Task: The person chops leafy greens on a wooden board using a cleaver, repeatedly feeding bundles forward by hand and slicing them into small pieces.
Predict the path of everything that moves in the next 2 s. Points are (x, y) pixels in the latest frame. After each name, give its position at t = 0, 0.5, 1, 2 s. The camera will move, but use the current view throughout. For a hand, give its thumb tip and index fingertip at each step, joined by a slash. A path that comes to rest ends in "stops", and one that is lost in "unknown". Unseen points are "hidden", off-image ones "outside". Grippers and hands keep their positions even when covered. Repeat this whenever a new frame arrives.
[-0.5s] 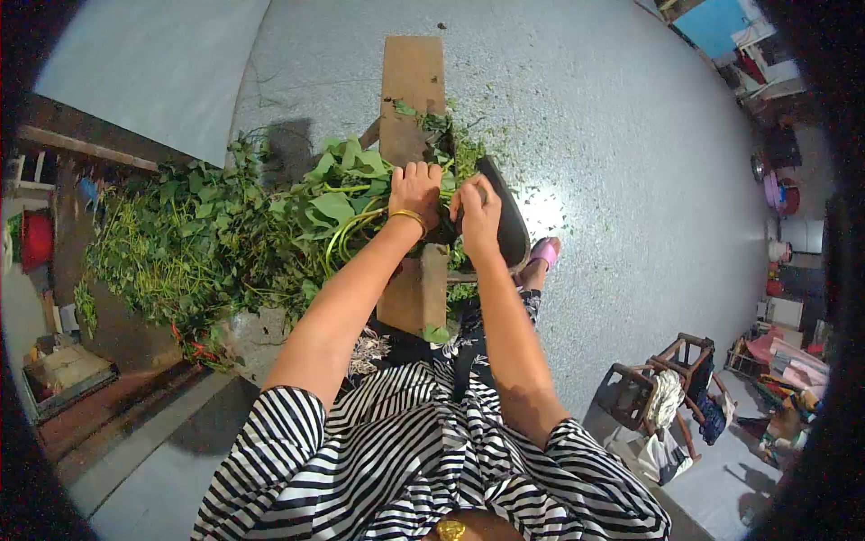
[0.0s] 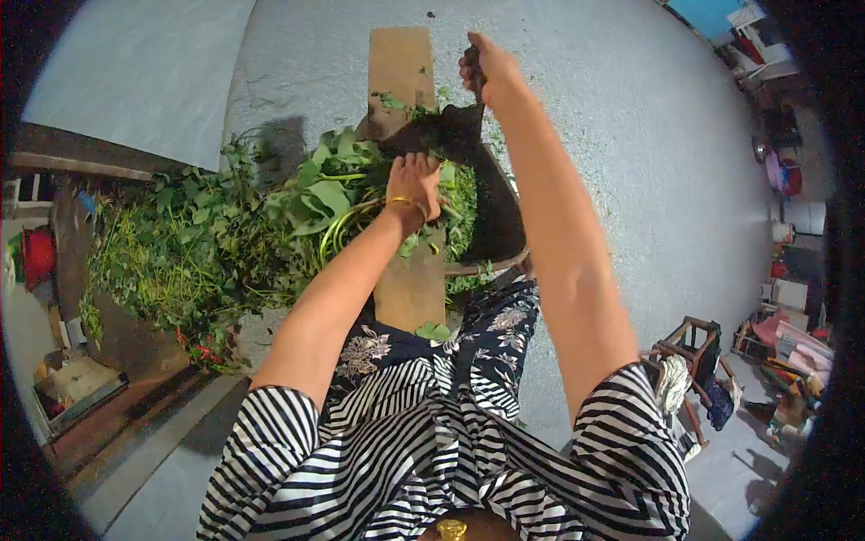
dark metal cleaver: (443, 133) (454, 166) (443, 128) (443, 154)
left hand: (428, 202)/(433, 159) (421, 236)/(416, 156) (414, 206)/(417, 151) (417, 185)/(419, 161)
right hand: (470, 35)/(466, 53) (482, 111)/(477, 125) (469, 30)/(463, 48) (464, 153)/(459, 164)

